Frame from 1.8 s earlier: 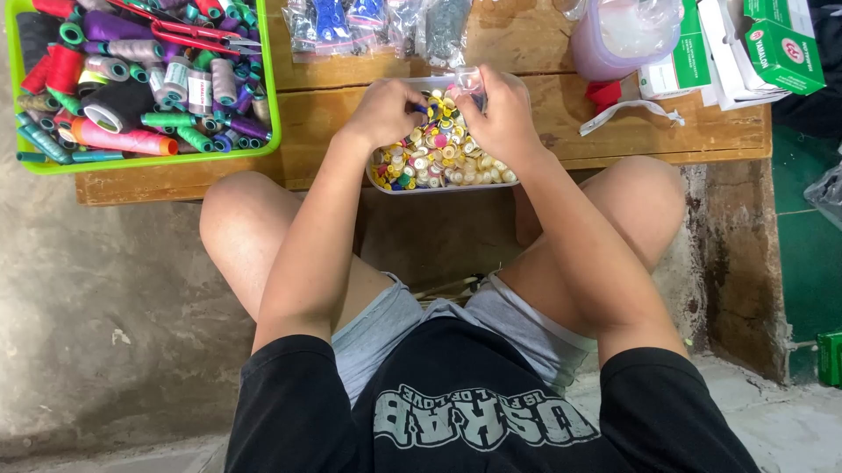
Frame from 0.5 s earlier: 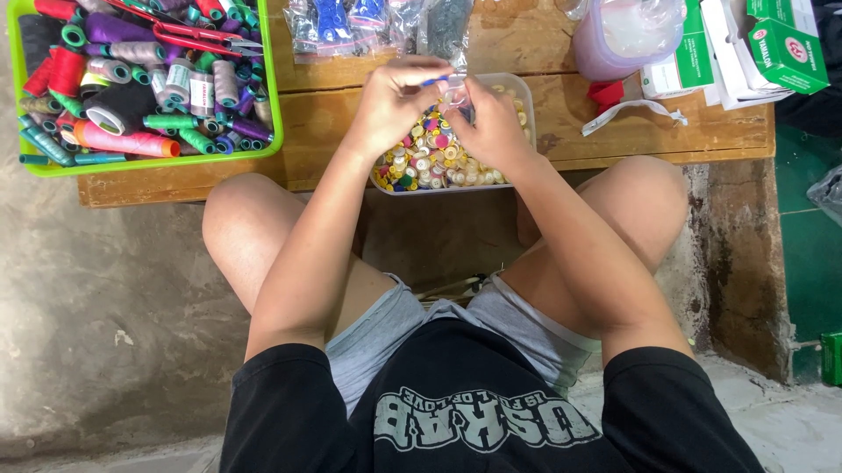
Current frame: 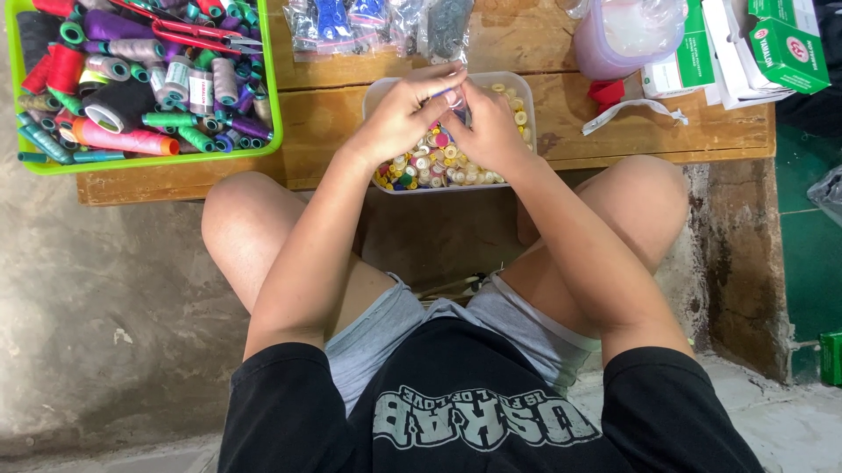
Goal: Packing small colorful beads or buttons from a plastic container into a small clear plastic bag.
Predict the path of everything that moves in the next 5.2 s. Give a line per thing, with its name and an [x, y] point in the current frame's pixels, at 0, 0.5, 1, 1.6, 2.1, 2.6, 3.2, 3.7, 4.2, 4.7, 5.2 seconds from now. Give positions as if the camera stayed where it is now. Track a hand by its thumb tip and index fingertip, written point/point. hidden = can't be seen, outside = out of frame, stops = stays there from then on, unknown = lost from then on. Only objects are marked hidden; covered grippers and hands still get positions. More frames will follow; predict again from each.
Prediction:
small clear zip bag of blue buttons: [455, 105] [459, 113] [485, 83] [498, 80] [496, 81] [495, 83] [491, 86] [471, 101] [460, 92] [480, 78] [479, 79]
left hand: [455, 96]/[468, 72] [456, 104]/[456, 56] [411, 79]/[421, 91] [421, 115]/[448, 108] [447, 116]/[450, 118] [416, 102]/[430, 94] [420, 89]/[431, 86] [432, 78]/[440, 70] [449, 78]/[457, 65] [411, 97]/[419, 101] [409, 124]/[408, 109]
right hand: [448, 109]/[447, 99] [443, 115]/[440, 99] [484, 54]/[474, 59] [497, 49]/[478, 90] [492, 51]/[477, 88] [491, 52]/[476, 92] [484, 59]/[478, 91] [462, 80]/[458, 93] [434, 99]/[442, 85] [457, 79]/[468, 69] [458, 78]/[467, 70]

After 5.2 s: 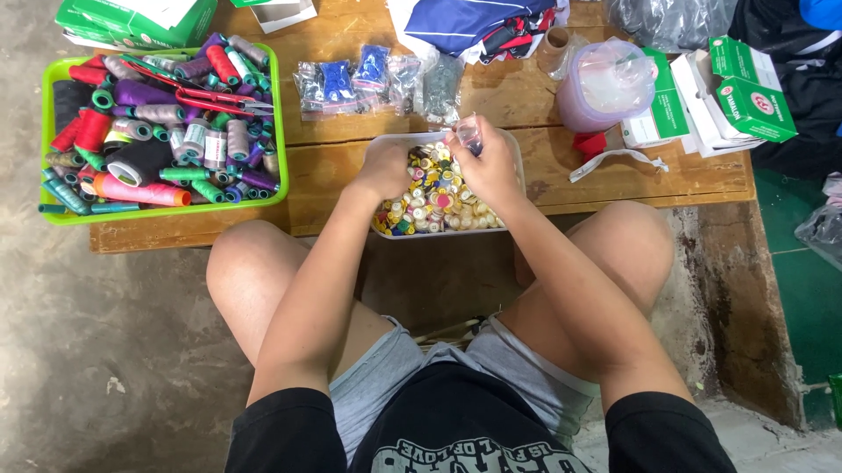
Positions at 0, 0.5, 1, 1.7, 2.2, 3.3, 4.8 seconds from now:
small clear zip bag of blue buttons: [468, 137] [466, 137] [458, 151] [460, 150] [468, 147] [460, 155] [471, 204]
left hand: [406, 176]/[405, 161] [408, 167]/[423, 170] [437, 166]/[434, 165] [431, 161]/[435, 155] [427, 147]/[437, 143] [436, 154]/[441, 135] [441, 200]/[442, 197]
right hand: [449, 136]/[457, 128] [446, 136]/[455, 130] [453, 160]/[446, 155] [450, 159]/[451, 156] [459, 146]/[452, 153] [441, 155]/[443, 155] [457, 199]/[455, 190]

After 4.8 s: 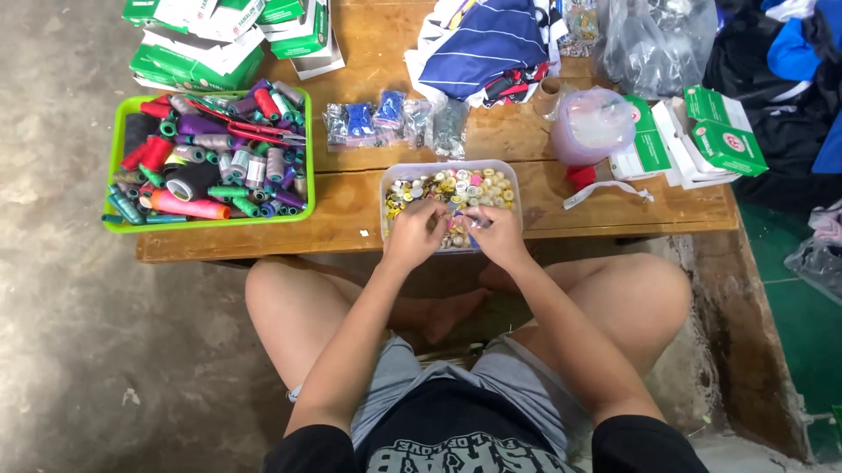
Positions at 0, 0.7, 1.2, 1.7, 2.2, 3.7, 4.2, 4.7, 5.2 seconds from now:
left hand: [448, 217]/[448, 215] [448, 231]/[451, 219] [449, 229]/[451, 219] [448, 228]/[449, 221] [447, 228]/[449, 219] [445, 222]/[452, 214] [438, 207]/[442, 205] [459, 216]/[465, 216] [458, 217]/[465, 215]
right hand: [461, 218]/[460, 209] [461, 217]/[455, 214] [459, 218]/[455, 214] [458, 217]/[455, 214] [459, 218]/[453, 213] [453, 223]/[451, 229] [451, 226]/[460, 195] [452, 226]/[456, 199] [451, 225]/[454, 201]

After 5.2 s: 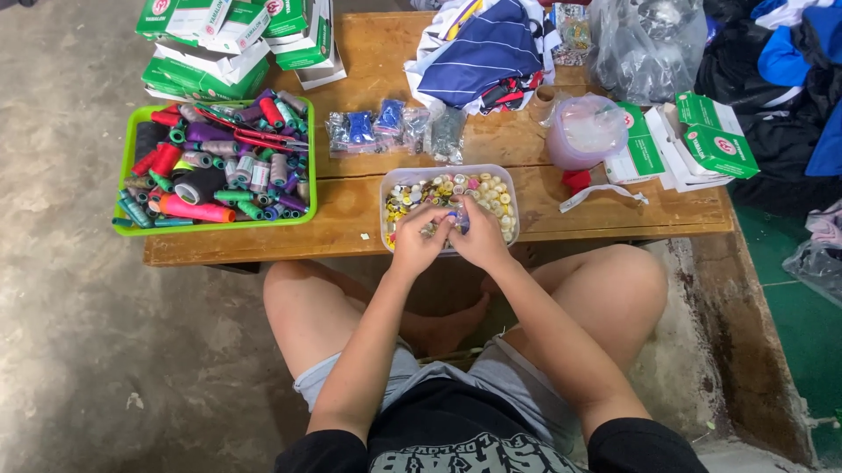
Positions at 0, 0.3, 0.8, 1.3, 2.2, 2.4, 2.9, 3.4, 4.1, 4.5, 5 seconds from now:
small clear zip bag of blue buttons: [459, 218] [458, 219] [456, 221] [457, 222] [456, 204] [453, 205] [450, 202] [450, 201] [480, 185] [470, 187] [457, 190]
left hand: [453, 217]/[459, 215] [451, 218]/[457, 216] [448, 219]/[454, 217] [453, 221]/[461, 217] [453, 195]/[450, 198] [444, 201]/[446, 205] [439, 194]/[443, 199] [432, 192]/[440, 190] [412, 202]/[417, 197] [419, 192]/[419, 191] [434, 175]/[442, 158]
right hand: [448, 227]/[450, 203] [448, 226]/[449, 204] [451, 229]/[450, 207] [450, 226]/[449, 205] [435, 212]/[441, 189] [434, 209]/[434, 194] [431, 205]/[435, 192] [426, 207]/[431, 190] [466, 189]/[470, 171] [457, 193]/[464, 175] [442, 194]/[451, 181]

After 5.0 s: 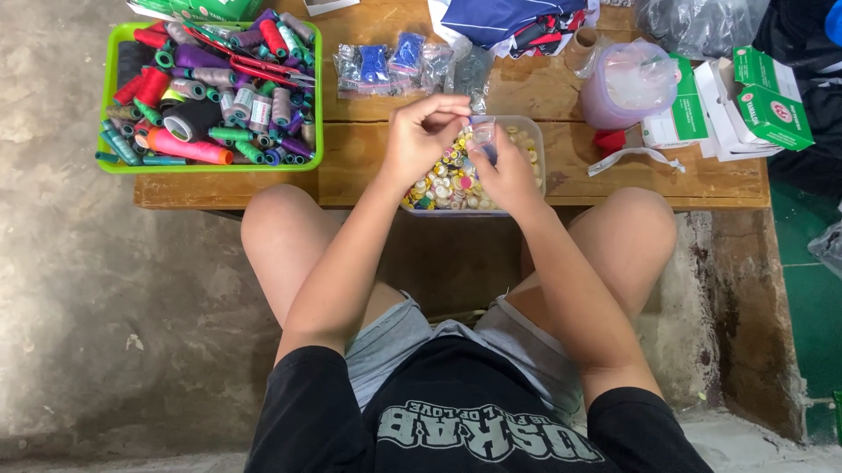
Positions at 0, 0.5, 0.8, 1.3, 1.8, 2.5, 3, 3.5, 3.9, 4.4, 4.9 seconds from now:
small clear zip bag of blue buttons: [484, 142] [482, 147] [471, 154] [424, 103] [418, 110] [428, 121] stops
left hand: [462, 121]/[474, 101] [473, 131]/[488, 118] [480, 139]/[478, 138] [406, 78]/[408, 87] [409, 80]/[408, 89] [421, 90]/[422, 97] [420, 93]/[423, 97] stops
right hand: [466, 146]/[477, 130] [471, 150]/[475, 128] [462, 155]/[460, 145] [453, 160]/[450, 142] [451, 157]/[449, 158] [482, 120]/[470, 129] [475, 142]/[479, 148] [462, 139]/[468, 133] [471, 131]/[470, 127] [452, 163]/[441, 155] [443, 156]/[445, 161]

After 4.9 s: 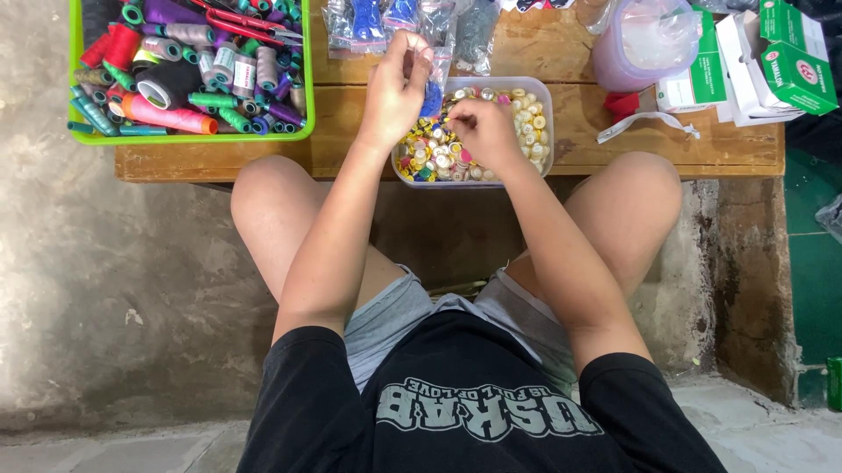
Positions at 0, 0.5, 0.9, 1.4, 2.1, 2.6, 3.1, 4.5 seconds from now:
right hand: [446, 122]/[448, 127] [462, 103]/[459, 99] [460, 98]/[461, 100] [460, 101]/[457, 96] [448, 124]/[439, 120] [455, 114]/[450, 117] [461, 114]/[454, 114] [441, 123]/[427, 120]

